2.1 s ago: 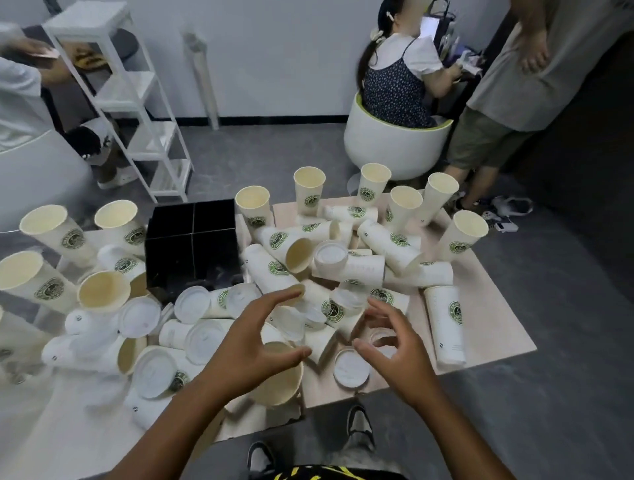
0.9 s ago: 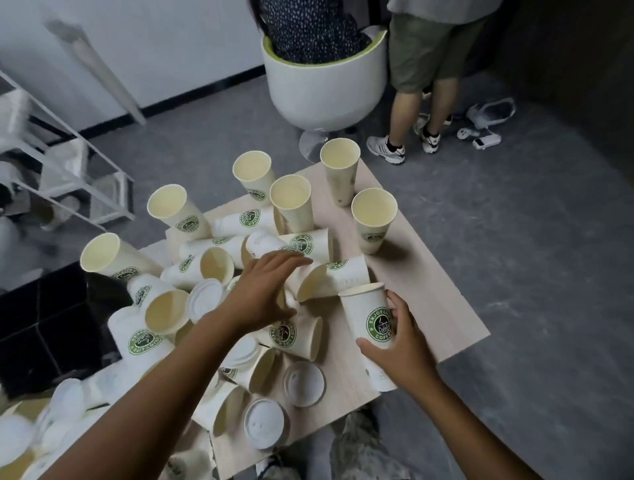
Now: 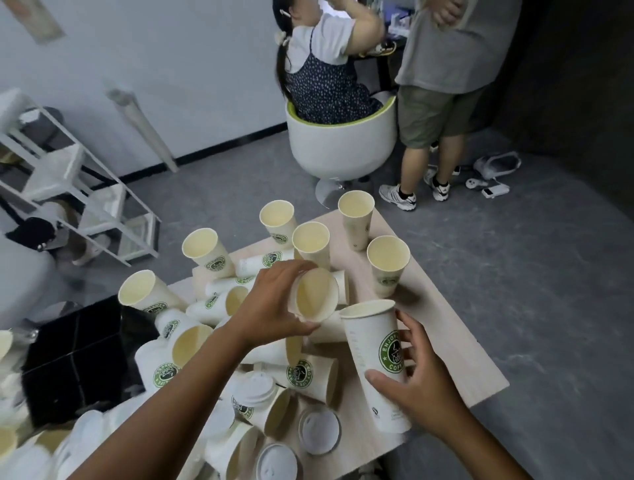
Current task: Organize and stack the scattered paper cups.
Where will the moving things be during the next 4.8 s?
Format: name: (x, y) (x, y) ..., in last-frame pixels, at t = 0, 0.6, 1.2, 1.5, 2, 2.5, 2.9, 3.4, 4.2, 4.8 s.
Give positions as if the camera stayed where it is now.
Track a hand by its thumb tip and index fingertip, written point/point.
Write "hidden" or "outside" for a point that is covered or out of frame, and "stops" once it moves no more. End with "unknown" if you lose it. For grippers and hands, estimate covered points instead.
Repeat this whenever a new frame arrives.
white paper cup with green logo: (378, 364) (136, 440) outside outside outside outside outside outside outside outside
white paper cup with green logo: (313, 295) outside outside outside outside outside hidden hidden hidden hidden
left hand: (318, 329)/(316, 270) outside outside outside outside outside outside outside outside (129, 415)/(105, 377)
right hand: (366, 377)/(392, 312) (139, 478)/(127, 383) outside outside/(1, 439) outside/(1, 451) outside outside outside outside/(138, 479) (155, 371)/(181, 315)

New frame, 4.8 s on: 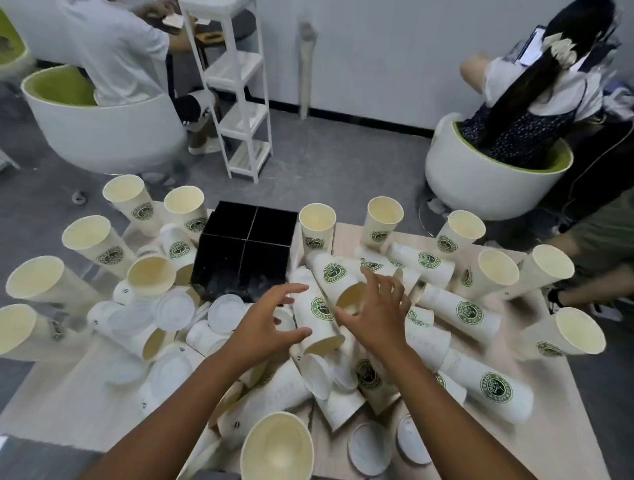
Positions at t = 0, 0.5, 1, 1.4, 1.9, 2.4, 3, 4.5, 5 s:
white paper cup with green logo: (315, 312) (315, 310) (316, 303) (311, 306) (248, 360) outside outside hidden hidden
white paper cup with green logo: (337, 280) (345, 279) (375, 304) (389, 307) (408, 350) (373, 413) outside (273, 453) (273, 453)
left hand: (309, 330)/(307, 287) (319, 347)/(315, 303) (313, 334)/(316, 324) (303, 285)/(306, 280) (231, 299)/(233, 285) (240, 431)/(239, 439) (237, 443)/(238, 405) (319, 368)/(323, 329) (387, 307)/(394, 267)
right hand: (329, 304)/(364, 267) (337, 301)/(366, 269) (369, 328)/(396, 287) (382, 332)/(414, 279) (387, 369)/(422, 288) (349, 437)/(389, 345) outside/(368, 473) (389, 406)/(420, 356) (434, 368)/(451, 315)

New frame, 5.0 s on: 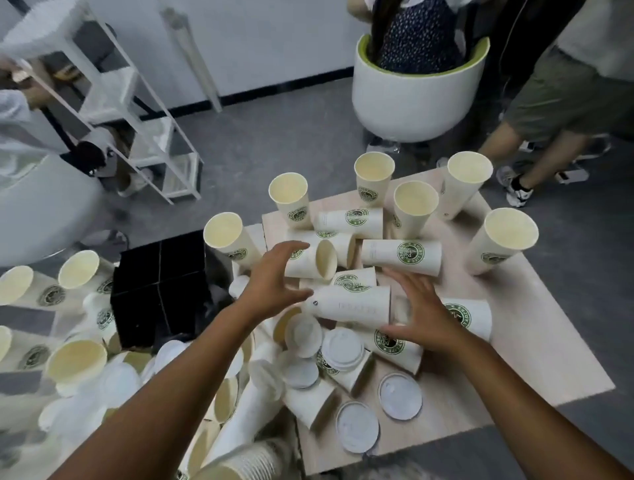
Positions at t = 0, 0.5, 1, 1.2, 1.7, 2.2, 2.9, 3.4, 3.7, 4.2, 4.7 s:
white paper cup with green logo: (309, 260) (312, 261) (306, 251) (254, 269) outside outside hidden hidden hidden hidden hidden
white paper cup with green logo: (349, 305) (360, 301) (385, 290) (373, 305) (276, 446) outside outside outside outside stops
left hand: (312, 293)/(306, 249) (324, 283)/(322, 234) (320, 277)/(304, 229) (269, 312)/(230, 249) outside outside outside outside outside outside/(152, 438) (308, 333)/(305, 290)
right hand: (379, 331)/(382, 270) (391, 326)/(395, 279) (412, 316)/(415, 255) (385, 331)/(378, 255) outside/(253, 355) outside outside outside/(185, 479) outside/(194, 475) (273, 472)/(284, 397) (415, 352)/(421, 314)

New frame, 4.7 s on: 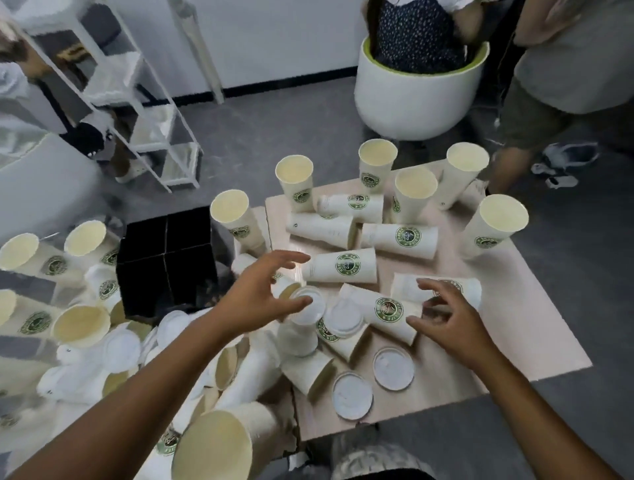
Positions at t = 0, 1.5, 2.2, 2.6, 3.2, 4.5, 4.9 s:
white paper cup with green logo: (339, 266) (355, 243) (122, 351) outside outside hidden hidden
white paper cup with green logo: (378, 312) (430, 294) (277, 327) (219, 408) (280, 461) (193, 474) (208, 460)
left hand: (309, 298)/(307, 258) (365, 268)/(353, 223) (118, 424)/(43, 326) outside outside/(174, 442) outside/(146, 435) outside/(178, 424)
right hand: (407, 322)/(415, 286) (424, 317)/(445, 263) (264, 394)/(260, 271) outside/(185, 338) outside/(271, 387) outside/(182, 426) outside/(200, 414)

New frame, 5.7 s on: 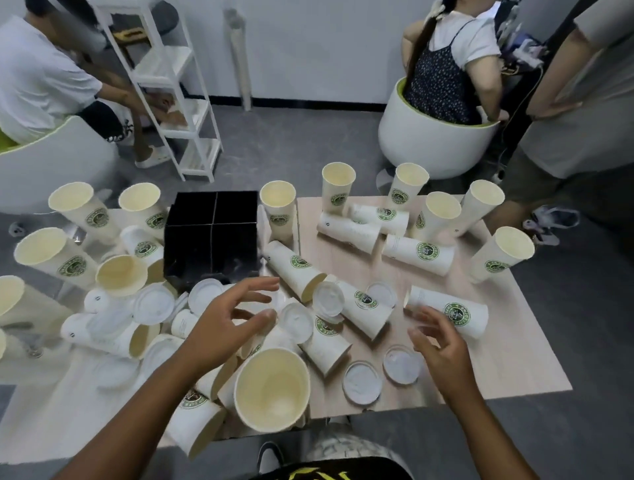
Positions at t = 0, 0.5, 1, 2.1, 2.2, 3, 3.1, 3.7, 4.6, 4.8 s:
white paper cup with green logo: (448, 311) (456, 306) (449, 302) (336, 282) (307, 303) (259, 386) (261, 390) (277, 379) stops
left hand: (272, 309)/(277, 280) (411, 301)/(421, 279) (439, 297)/(451, 276) (301, 307)/(289, 223) (268, 328)/(253, 240) (235, 410)/(226, 345) (237, 414)/(227, 350) (257, 406)/(251, 348) (293, 293)/(303, 260) (295, 295)/(311, 261)
right hand: (406, 330)/(414, 309) (468, 332)/(486, 302) (472, 335)/(477, 297) (321, 329)/(343, 202) (292, 355)/(315, 212) (243, 432)/(257, 323) (245, 437)/(256, 338) (265, 419)/(279, 341) (365, 338)/(380, 300) (365, 340)/(384, 304)

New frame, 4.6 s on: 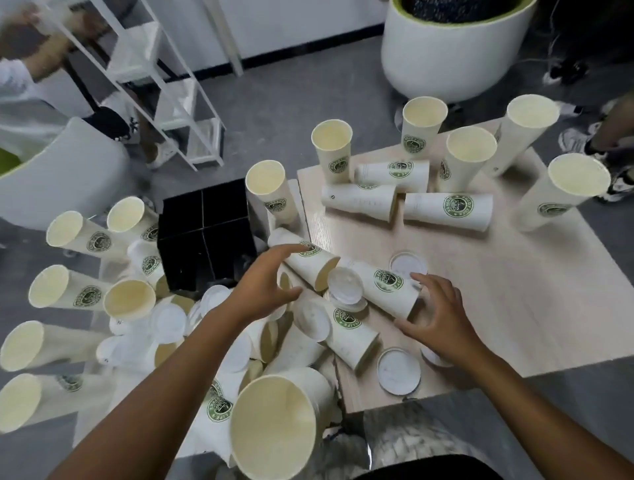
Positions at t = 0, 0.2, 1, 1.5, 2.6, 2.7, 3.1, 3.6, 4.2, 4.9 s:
white paper cup with green logo: (305, 258) (307, 257) (327, 253) (160, 278) (258, 473) (258, 473) (258, 473) hidden hidden hidden
white paper cup with green logo: (382, 288) (384, 286) (435, 279) (405, 269) (308, 364) (314, 365) outside (270, 419) (274, 405) (241, 252)
stack of nested paper cups: (287, 416) (287, 416) (287, 416) (287, 416) (287, 416) (287, 416) (287, 416) (287, 416) (299, 393) (286, 293)
left hand: (302, 291)/(305, 250) (308, 288)/(320, 246) (338, 286)/(339, 235) (143, 381)/(76, 227) outside/(198, 389) outside/(203, 391) outside/(175, 423) outside/(168, 453) (283, 477)/(230, 407) (219, 363)/(140, 238)
right hand: (394, 326)/(408, 278) (397, 324)/(415, 279) (420, 303)/(441, 244) (387, 322)/(408, 190) (271, 446)/(261, 285) (271, 459)/(271, 278) unknown

